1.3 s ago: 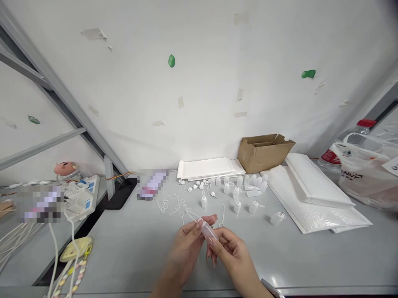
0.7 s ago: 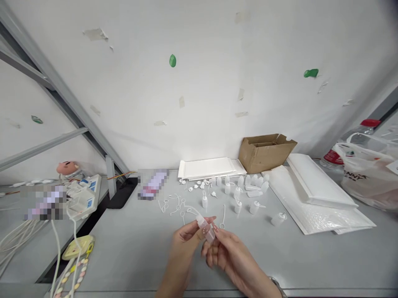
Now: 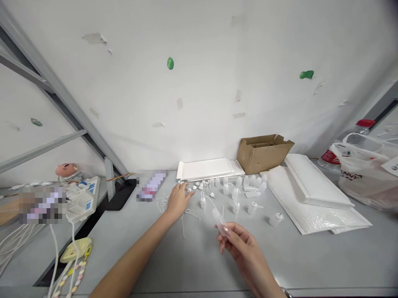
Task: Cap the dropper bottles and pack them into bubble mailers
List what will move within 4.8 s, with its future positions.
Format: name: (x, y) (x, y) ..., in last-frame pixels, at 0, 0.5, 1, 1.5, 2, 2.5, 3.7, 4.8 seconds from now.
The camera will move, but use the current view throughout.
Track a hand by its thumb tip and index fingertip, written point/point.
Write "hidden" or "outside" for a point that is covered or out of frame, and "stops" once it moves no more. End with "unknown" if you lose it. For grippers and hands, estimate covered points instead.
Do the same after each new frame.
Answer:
translucent dropper bottle: (220, 222) (220, 222) (208, 232) (208, 232) (210, 227) (209, 235) (208, 235) (217, 229)
white needle-tip nozzle cap: hidden (182, 185) (194, 213) (198, 217) (199, 221) (199, 226) (200, 226) (206, 221)
thin white tethered tip cover: (212, 204) (211, 203) (194, 208) (193, 207) (191, 216) hidden hidden (194, 226)
left hand: (192, 192)/(190, 185) (182, 188)/(187, 184) (190, 211)/(193, 209) (198, 218)/(196, 219) (197, 219)/(195, 222) (199, 223)/(197, 224) (199, 221)/(199, 221) (185, 221)/(187, 219)
right hand: (226, 226)/(220, 233) (225, 226)/(220, 234) (212, 235)/(207, 242) (208, 241)/(208, 241) (210, 229)/(208, 227) (212, 224)/(209, 248) (209, 232)/(206, 244) (217, 232)/(214, 236)

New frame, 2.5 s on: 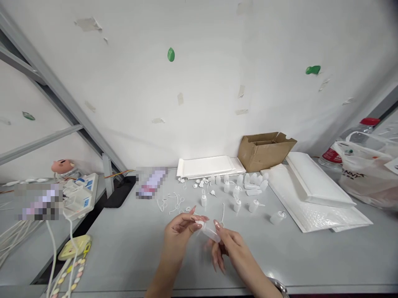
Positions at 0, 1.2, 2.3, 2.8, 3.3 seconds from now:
translucent dropper bottle: (211, 233) (210, 233) (219, 227) (216, 241) (216, 240)
white needle-tip nozzle cap: (201, 224) (202, 224) (208, 219) (202, 233) (202, 231)
thin white tethered tip cover: hidden hidden (197, 224) (189, 229) (189, 229)
left hand: (200, 221)/(199, 223) (200, 219)/(201, 219) (187, 220)/(189, 217) (189, 214)/(193, 213) (191, 217)/(193, 214)
right hand: (215, 223)/(211, 246) (211, 230)/(208, 243) (219, 230)/(216, 235) (216, 245)/(212, 244) (216, 246)/(211, 242)

